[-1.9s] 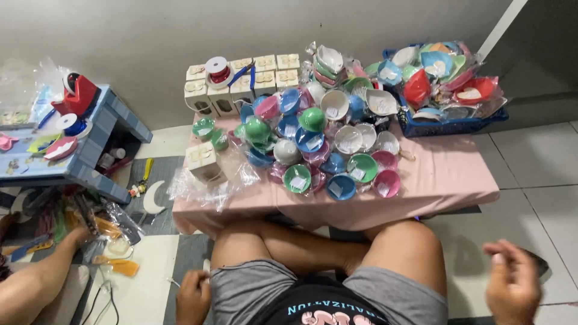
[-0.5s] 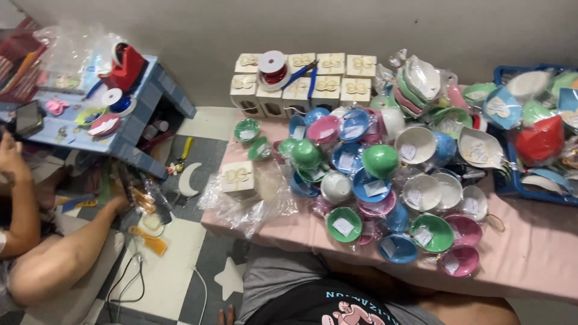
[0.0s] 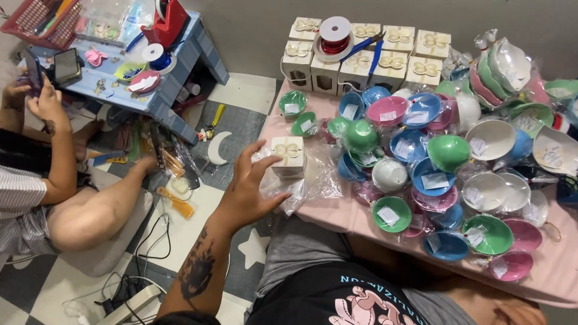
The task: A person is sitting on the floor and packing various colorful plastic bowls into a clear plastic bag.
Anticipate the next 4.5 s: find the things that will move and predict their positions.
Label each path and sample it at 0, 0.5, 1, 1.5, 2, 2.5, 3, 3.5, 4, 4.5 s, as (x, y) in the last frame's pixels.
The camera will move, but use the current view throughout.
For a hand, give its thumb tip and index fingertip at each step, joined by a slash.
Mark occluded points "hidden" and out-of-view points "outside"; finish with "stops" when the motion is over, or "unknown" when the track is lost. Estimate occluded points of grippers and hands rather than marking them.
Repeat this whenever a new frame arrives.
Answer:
cream gift box with gold bow: (288, 157) (287, 158) (284, 155) (314, 105) (412, 26) (407, 28) (409, 38) stops
stack of clear plastic bags: (305, 181) (305, 181) (305, 181) (292, 177) (291, 174) (287, 177) (287, 176) (328, 166) (365, 168) (353, 176)
large clear plastic bag: hidden hidden hidden hidden hidden hidden hidden (352, 157) (389, 151) (394, 149)
left hand: (290, 199)/(283, 166) (291, 180)/(277, 138) (279, 186)/(263, 143) (273, 191)/(268, 180) (269, 178)/(250, 154) (264, 175)/(243, 140) (261, 172)/(247, 132) (296, 161)/(267, 116) (339, 172)/(347, 149) (324, 174)/(328, 162)

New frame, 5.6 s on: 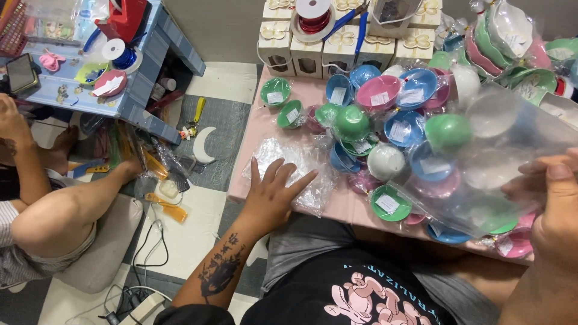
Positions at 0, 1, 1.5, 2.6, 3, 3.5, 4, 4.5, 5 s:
stack of clear plastic bags: (289, 176) (286, 152) stops
large clear plastic bag: (483, 162) (504, 215) (387, 247) (433, 282) (413, 250) (426, 251) (432, 228) (457, 251) (388, 227)
left hand: (280, 204)/(313, 173) (332, 209)/(338, 177) (357, 218)/(361, 213) (381, 245)/(375, 243) (335, 198)/(340, 210) (330, 196)/(328, 203) (347, 205)/(354, 195) outside/(419, 237) (288, 164)/(305, 146)
right hand: (560, 165)/(545, 156) outside (424, 250)/(447, 221) (511, 303)/(513, 286) (490, 290)/(512, 240) (530, 259)/(544, 233) (544, 237)/(576, 214) (537, 197)/(550, 219) (490, 272)/(507, 210)

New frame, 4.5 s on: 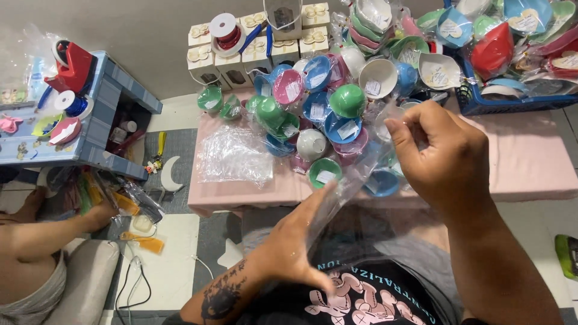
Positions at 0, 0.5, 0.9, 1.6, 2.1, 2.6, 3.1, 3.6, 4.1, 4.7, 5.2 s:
large clear plastic bag: (352, 181) (314, 186) (300, 173) (357, 179) (346, 182) (340, 181) (282, 109) (299, 110) (311, 120) (284, 135) (292, 146)
wrapped pink bowl: (438, 177) (438, 177) (438, 177) (438, 177) (438, 177) (438, 177) (438, 177) (438, 177) (438, 177) (438, 177) (455, 173)
left hand: (337, 277)/(328, 180) (217, 151)/(232, 136) (208, 159)/(219, 145) (258, 153)/(262, 141) (252, 220)/(265, 208) (269, 178)/(271, 176) (265, 132)/(239, 116) (341, 126)/(318, 116) (298, 117)/(296, 119) (261, 143)/(259, 148) (289, 159)/(285, 164)
right hand: (395, 120)/(409, 135) (403, 201)/(407, 148) (379, 195)/(379, 184) (459, 211)/(474, 175) (440, 167)/(439, 164) (421, 164)/(421, 163) (339, 99)/(370, 74) (348, 98)/(346, 87) (386, 95)/(389, 86) (418, 192)/(439, 169) (433, 178)/(454, 166)

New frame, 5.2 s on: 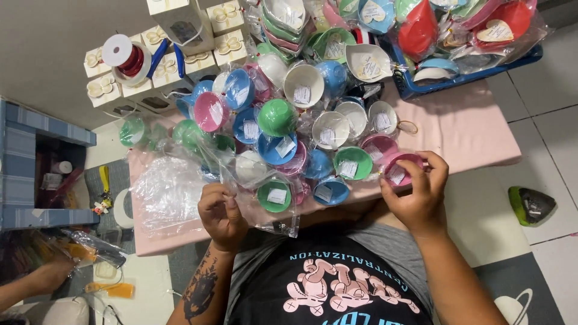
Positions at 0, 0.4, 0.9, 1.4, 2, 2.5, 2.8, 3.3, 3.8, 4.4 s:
large clear plastic bag: (230, 181) (235, 175) (232, 170) (231, 169) (229, 176) (231, 175) (228, 178) (225, 181) stops
wrapped pink bowl: (404, 171) (369, 177) (380, 170) (455, 112) (449, 105) stops
wrapped green bowl: (352, 163) (352, 163) (366, 165) (445, 121) stops
wrapped blue bowl: (331, 191) (331, 191) (331, 191) (331, 191) (333, 195) (372, 90) (352, 22) stops
large bunch of pink, blue and green bowls: (278, 147) (278, 147) (278, 147) (278, 147) (278, 147) (278, 147) (278, 147) (278, 147) (283, 151) (293, 156)
left hand: (229, 197)/(227, 202) (241, 196)/(238, 201) (243, 196)/(239, 200) (240, 197)/(236, 199) (238, 201)/(233, 203) (241, 202)/(238, 206) (239, 203)/(237, 203) (233, 206)/(231, 207) (239, 205)/(235, 208) (239, 201)/(237, 204)
right hand: (384, 179)/(401, 165) (360, 189)/(360, 177) (362, 184)/(371, 163) (429, 132)/(452, 109) (327, 212)/(334, 187) (364, 114)/(377, 79) (343, 55)/(344, 16) (290, 217)/(282, 173) (291, 186)/(280, 157) (301, 190)/(289, 165)

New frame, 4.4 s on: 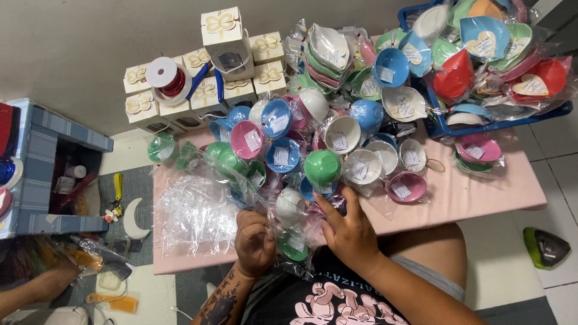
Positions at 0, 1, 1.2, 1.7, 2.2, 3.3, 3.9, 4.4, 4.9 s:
large clear plastic bag: (255, 212) (255, 205) (255, 205) (259, 209) (261, 212) (265, 207) (268, 202) (262, 206) (246, 221)
large bunch of pink, blue and green bowls: (322, 188) (323, 200) (322, 201) (335, 187) (377, 138) (443, 35) (425, 31) (417, 31) (417, 31)
left hand: (269, 231)/(266, 233) (270, 229)/(266, 230) (270, 229)/(266, 230) (269, 229)/(266, 230) (269, 227)/(267, 230) (270, 227)/(266, 228) (270, 224)/(266, 227) (264, 228)/(262, 232) (256, 235)/(247, 236)
right hand: (325, 221)/(318, 196) (326, 228)/(315, 201) (327, 225)/(328, 209) (335, 216)/(350, 206) (380, 171)/(381, 143) (444, 57)/(459, 25) (439, 12)/outside (402, 91)/(409, 69) (285, 246)/(272, 207)

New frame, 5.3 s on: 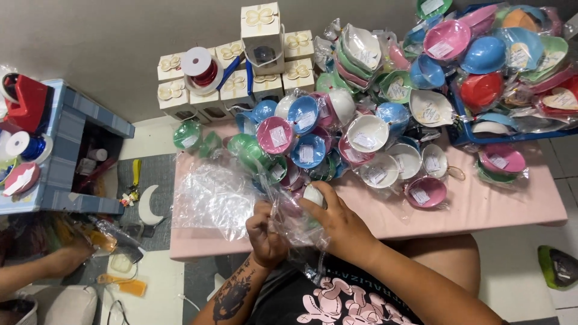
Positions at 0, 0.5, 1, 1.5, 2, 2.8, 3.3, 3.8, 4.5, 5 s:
large clear plastic bag: (280, 212) (285, 210) (279, 224) (236, 222) (228, 240) (255, 228) (261, 229) (263, 229) (268, 235) (277, 226)
wrapped white and green bowl pair: (312, 212) (426, 102) (396, 73) (394, 69) stops
small bunch of pink, blue and green bowls: (284, 182) (284, 182) (284, 182) (284, 182) (284, 182) (289, 179) (287, 179) (290, 177) (299, 182) (312, 177)
left hand: (272, 223)/(271, 226) (271, 220)/(270, 225) (260, 226)/(252, 216) (228, 227)/(219, 226) (224, 246)/(221, 249) (237, 221)/(236, 224) (237, 220)/(239, 221) (240, 220)/(242, 221) (240, 220)/(242, 220) (255, 213)/(257, 212)
right hand: (313, 240)/(300, 204) (408, 134)/(407, 75) (384, 92)/(395, 36) (305, 180)/(304, 147) (289, 203)/(249, 200) (294, 210)/(271, 192) (293, 209)/(273, 196) (296, 201)/(275, 192) (315, 211)/(295, 188) (340, 206)/(321, 177)

